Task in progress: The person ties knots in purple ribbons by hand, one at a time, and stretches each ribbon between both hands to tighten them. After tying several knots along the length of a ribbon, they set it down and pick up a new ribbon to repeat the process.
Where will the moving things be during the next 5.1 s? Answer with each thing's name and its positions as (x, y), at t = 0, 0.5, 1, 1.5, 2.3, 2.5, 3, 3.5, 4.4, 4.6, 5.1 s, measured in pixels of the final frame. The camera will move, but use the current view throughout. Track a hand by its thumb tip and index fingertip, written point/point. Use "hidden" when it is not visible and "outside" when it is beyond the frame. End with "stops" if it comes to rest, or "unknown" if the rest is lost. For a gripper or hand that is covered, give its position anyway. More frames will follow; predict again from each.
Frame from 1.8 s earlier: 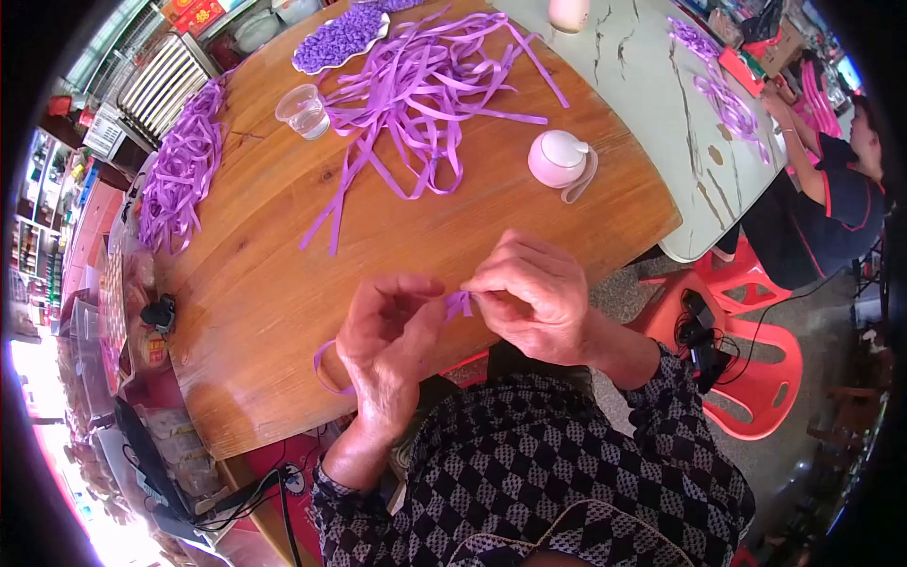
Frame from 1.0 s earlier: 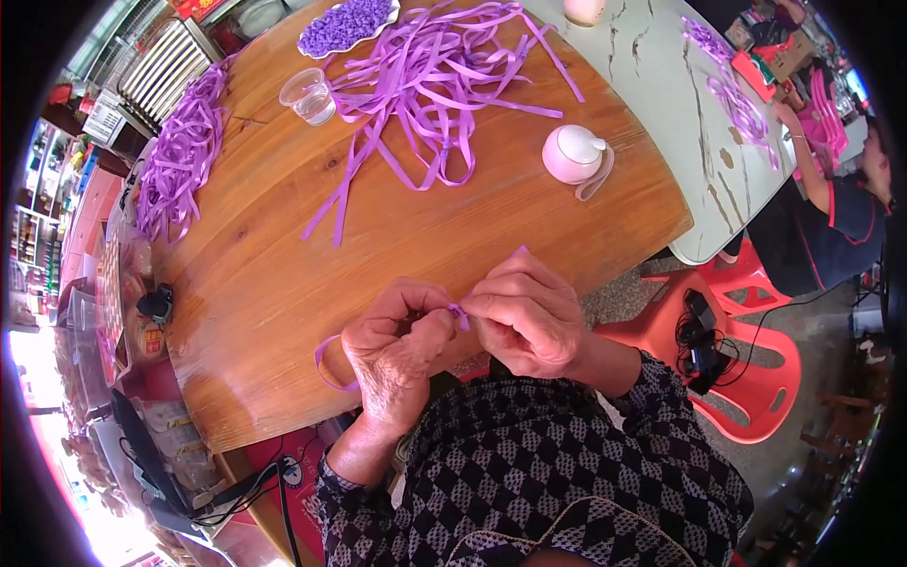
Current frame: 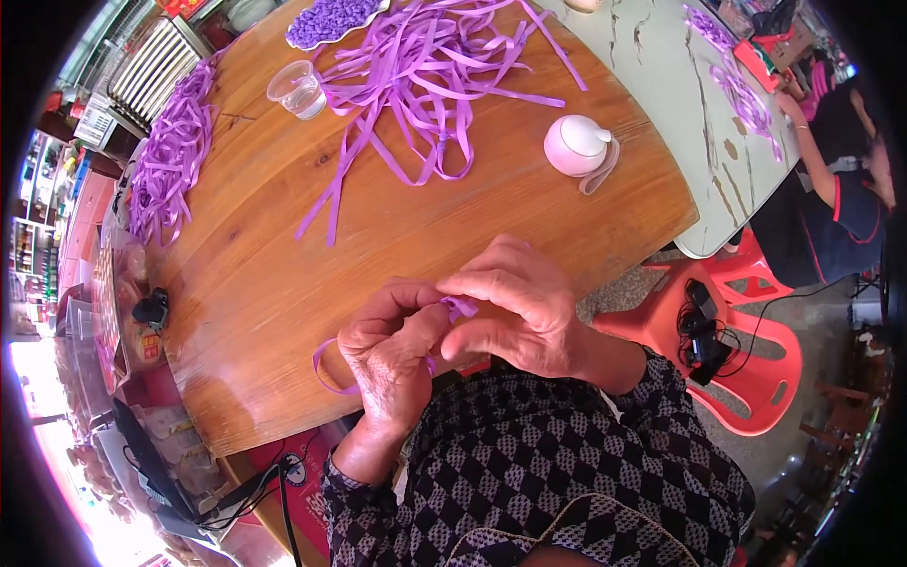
purple ribbon: (452, 305) (450, 309) (450, 320) (422, 318) (415, 323) (417, 318) (357, 320) (300, 375) stops
pink and white bottle lid with strap: (577, 145) (577, 145) (577, 145) (577, 145) (577, 145) (577, 145) (577, 145) (566, 151) outside outside outside
left hand: (436, 304)/(437, 298) (442, 314)/(441, 296) (448, 324)/(435, 280) (406, 316)/(389, 286) (391, 326)/(374, 295) (395, 326)/(376, 297) (373, 276)/(364, 253) (488, 74)/(469, 34) (601, 10)/outside (601, 7)/outside (611, 18)/outside
right hand: (451, 327)/(449, 283) (466, 309)/(459, 284) (464, 326)/(463, 300) (479, 306)/(484, 300) (480, 318)/(485, 309) (487, 313)/(490, 302) (521, 258)/(523, 241) (557, 191)/(553, 127) outside outside outside

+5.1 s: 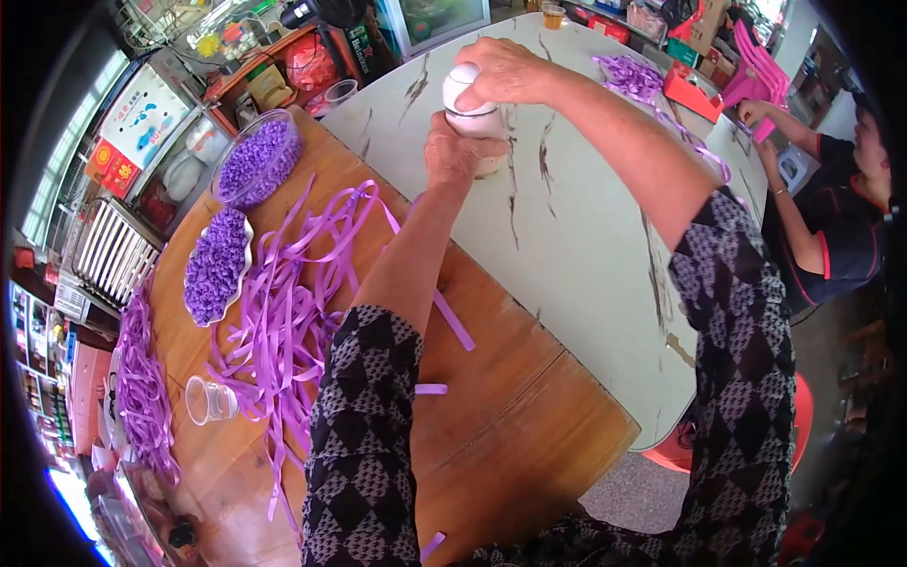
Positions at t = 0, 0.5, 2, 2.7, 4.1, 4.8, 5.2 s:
pink and white bottle lid with strap: (466, 88) (397, 118) outside outside hidden hidden hidden
pink bottle body: (476, 128) (422, 181) outside outside hidden hidden hidden
left hand: (504, 147)/(457, 115) (466, 208)/(402, 154) outside outside outside outside outside
right hand: (460, 104)/(464, 72) (371, 149)/(441, 91) outside outside outside outside outside

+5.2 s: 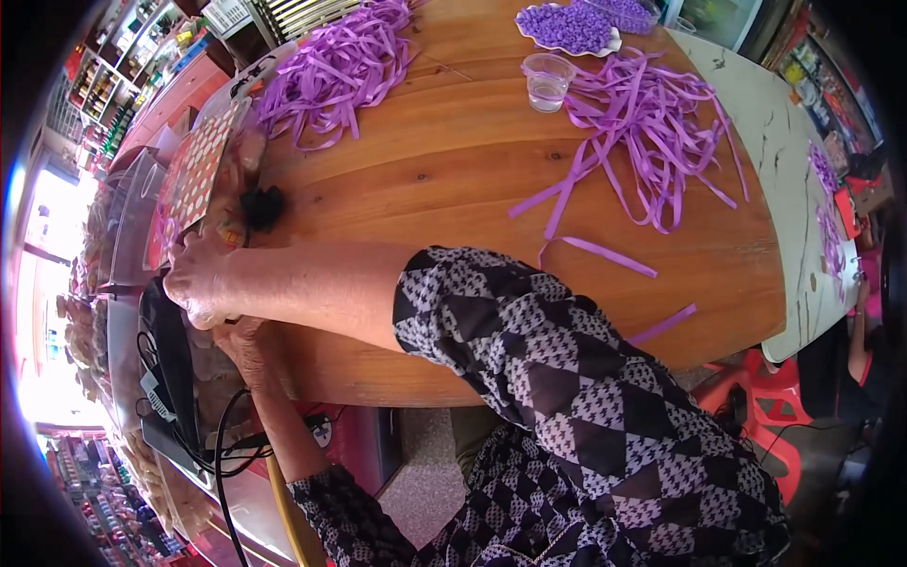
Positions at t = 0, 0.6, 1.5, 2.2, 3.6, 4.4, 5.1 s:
purple ribbon: (544, 255) (544, 255) (502, 339) (559, 362) (582, 363) (584, 363) (627, 342)
left hand: (249, 304)/(244, 291) (244, 302)/(223, 285) (638, 352)/(642, 317) (654, 325)/(658, 303) (648, 332)/(669, 310) (656, 323)/(650, 326) (665, 285)/(649, 265)
right hand: (212, 279)/(197, 249) (263, 378)/(247, 352) (689, 313)/(691, 310) (667, 329)/(678, 328) (675, 322)/(659, 312) (671, 338)/(677, 324) (667, 348)/(674, 344)

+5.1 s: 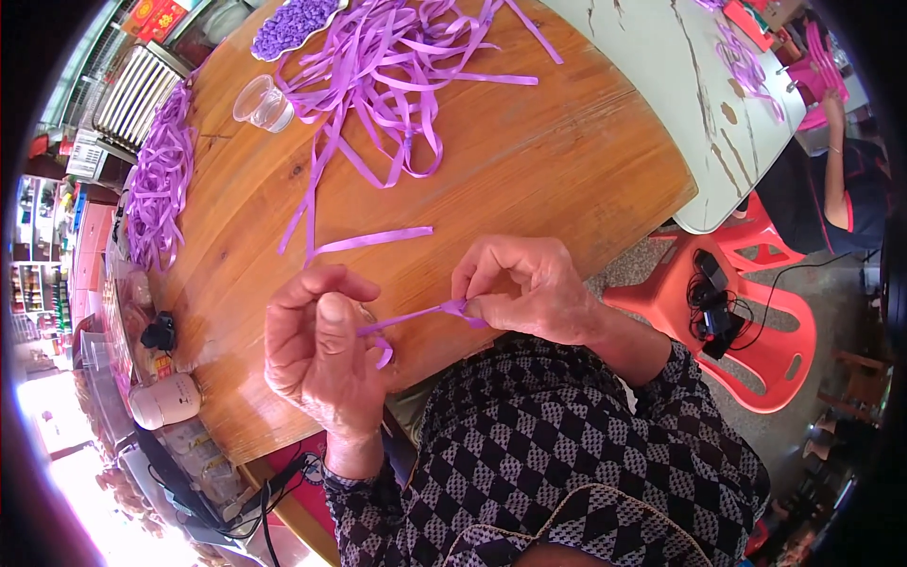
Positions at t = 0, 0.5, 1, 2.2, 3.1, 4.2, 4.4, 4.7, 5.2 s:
purple ribbon: (380, 340) (354, 331) (337, 335) (350, 355) (352, 361) stops
left hand: (330, 293)/(328, 269) (299, 292)/(289, 279) (455, 312)/(443, 290) (451, 285)/(454, 275) (459, 310)/(453, 295) (467, 277)/(467, 266) (462, 269)/(465, 268) (458, 260)/(469, 268) (476, 277)/(482, 272)
right hand: (477, 307)/(478, 303) (479, 299)/(481, 295) (481, 288)/(483, 287) (464, 308)/(450, 264) (482, 300)/(482, 288) (488, 287)/(479, 255) (491, 277)/(487, 253) (498, 263)/(499, 244) (504, 261)/(503, 264)

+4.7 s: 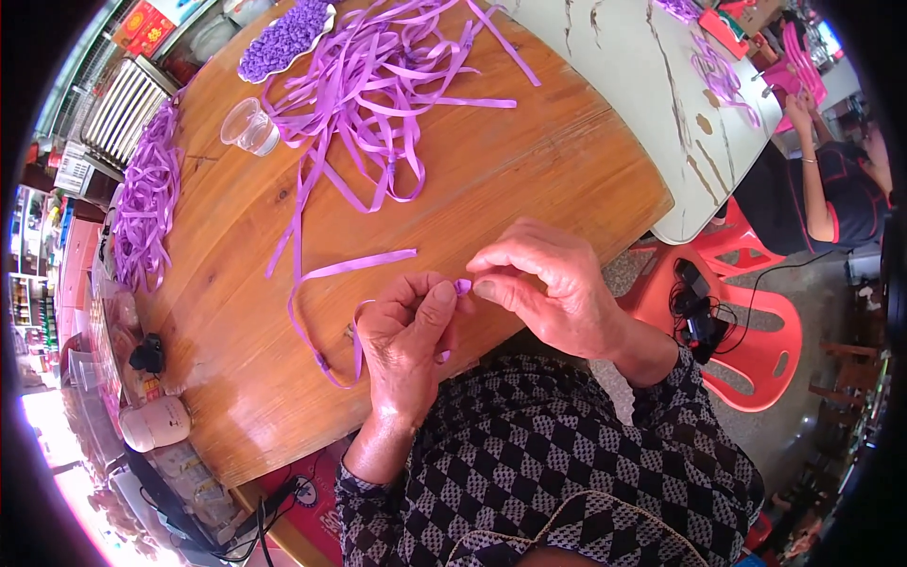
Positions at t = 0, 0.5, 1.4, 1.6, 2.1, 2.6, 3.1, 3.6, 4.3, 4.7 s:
purple ribbon: (347, 386) (348, 387) (346, 385) (346, 386) (348, 385) (347, 384) (346, 382) (338, 384) (308, 370) (308, 382)
left hand: (443, 282)/(454, 289) (460, 297)/(466, 293) (465, 304)/(472, 305) (463, 306)/(470, 308) (463, 313)/(468, 305) (458, 328)/(449, 325) (465, 360)/(470, 343) (383, 423)/(376, 418) (380, 341)/(356, 296) (367, 348)/(387, 295)
right hand: (481, 283)/(482, 265) (487, 282)/(486, 284) (480, 316)/(470, 292) (482, 312)/(479, 298) (485, 330)/(486, 297) (501, 330)/(502, 297) (503, 370)/(511, 352) (459, 308)/(461, 289) (439, 288)/(436, 283) (484, 285)/(474, 280)

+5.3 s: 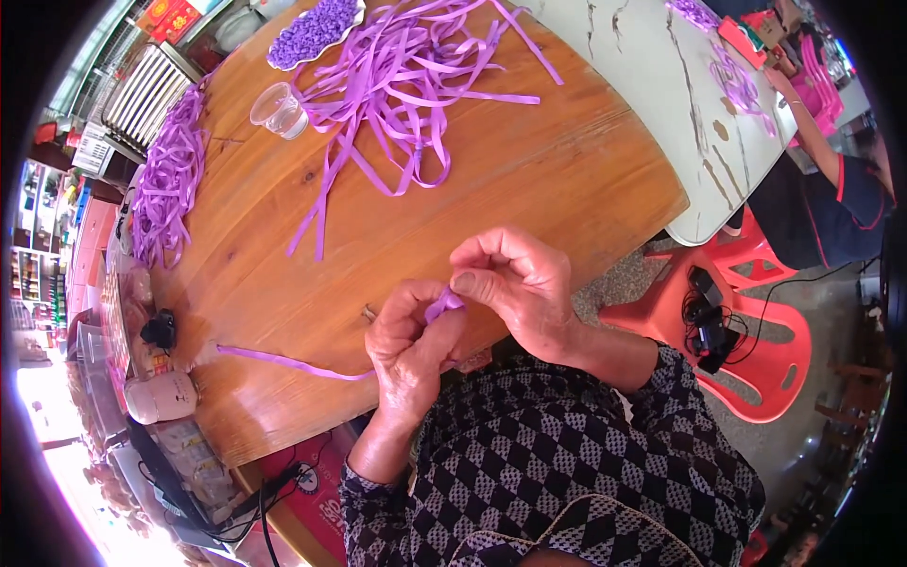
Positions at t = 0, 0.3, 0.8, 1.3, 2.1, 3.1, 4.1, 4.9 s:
left hand: (459, 317)/(452, 300) (447, 304)/(432, 295) (425, 301)/(419, 300) (438, 303)/(450, 310) (452, 313)/(444, 282) (483, 316)/(477, 284) (477, 271)/(475, 271) (478, 294)/(477, 292)
right hand: (455, 279)/(459, 259) (452, 275)/(452, 263) (447, 309)/(441, 274) (461, 300)/(460, 282) (492, 291)/(499, 289) (516, 287)/(522, 289) (499, 292)/(497, 238) (499, 302)/(503, 280)

